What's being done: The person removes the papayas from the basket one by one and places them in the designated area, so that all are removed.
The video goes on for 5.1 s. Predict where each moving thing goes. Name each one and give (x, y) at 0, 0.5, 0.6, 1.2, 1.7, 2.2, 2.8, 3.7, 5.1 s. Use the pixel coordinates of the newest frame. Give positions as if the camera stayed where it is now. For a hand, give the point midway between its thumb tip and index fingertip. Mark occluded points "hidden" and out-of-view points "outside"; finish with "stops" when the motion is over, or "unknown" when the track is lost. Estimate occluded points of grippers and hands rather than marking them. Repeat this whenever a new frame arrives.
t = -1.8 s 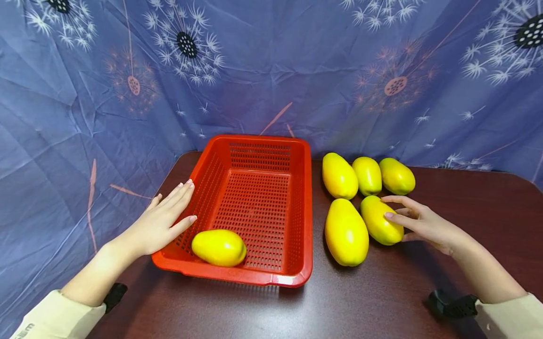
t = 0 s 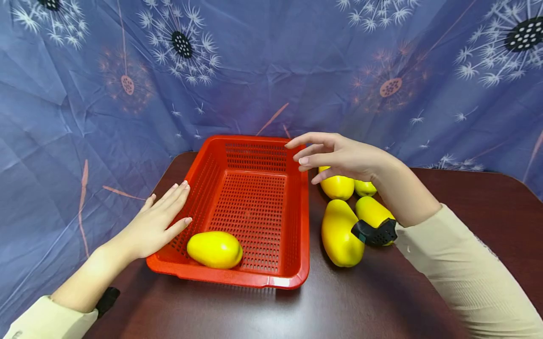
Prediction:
yellow papaya: (215, 250) (215, 250) (215, 250) (215, 250) (215, 250) (215, 250) (214, 251) (215, 250) (223, 211)
right hand: (301, 155) (258, 165) (250, 169) (219, 198) (213, 215) (212, 232) (208, 250) (212, 255) (226, 208)

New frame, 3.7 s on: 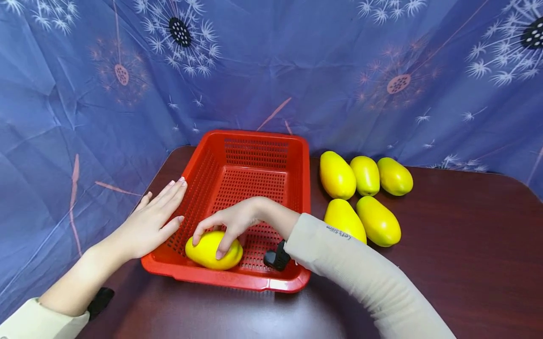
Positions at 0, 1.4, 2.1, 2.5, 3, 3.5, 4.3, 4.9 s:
yellow papaya: (214, 250) (223, 212) (289, 172) (330, 165) (383, 166) (415, 179) (433, 203) (427, 218)
right hand: (210, 255) (226, 208) (297, 163) (344, 153) (400, 155) (434, 170) (451, 195) (445, 210)

